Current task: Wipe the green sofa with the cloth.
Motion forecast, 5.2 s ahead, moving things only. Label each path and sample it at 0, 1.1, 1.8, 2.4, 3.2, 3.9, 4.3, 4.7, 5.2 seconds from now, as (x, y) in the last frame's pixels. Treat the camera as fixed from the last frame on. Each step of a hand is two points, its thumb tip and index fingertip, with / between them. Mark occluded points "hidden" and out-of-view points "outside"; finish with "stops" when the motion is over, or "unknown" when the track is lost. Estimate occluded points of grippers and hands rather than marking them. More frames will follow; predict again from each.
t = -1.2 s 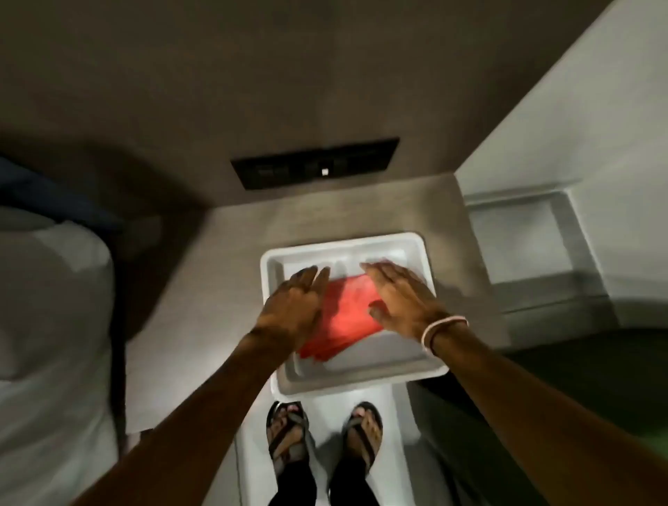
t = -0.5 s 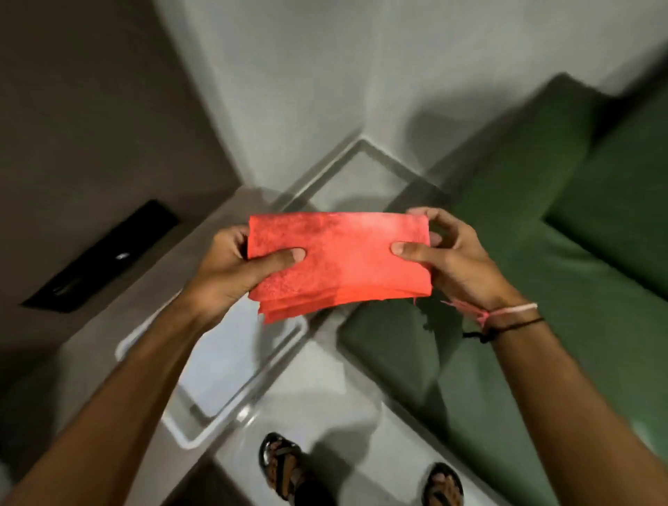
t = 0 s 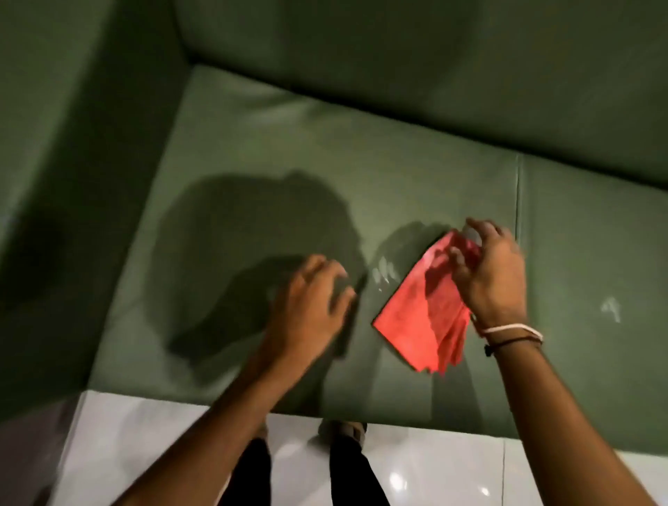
red cloth: (428, 305) (423, 332) (653, 358) outside outside outside outside (466, 102) (209, 139)
left hand: (350, 298)/(342, 283) (358, 233)/(360, 199) (516, 260)/(528, 226) outside outside outside outside outside (23, 45)/(48, 60)
right hand: (448, 254)/(462, 234) (400, 331)/(402, 292) (634, 345)/(641, 318) outside outside outside outside (450, 108)/(424, 104) outside/(94, 99)

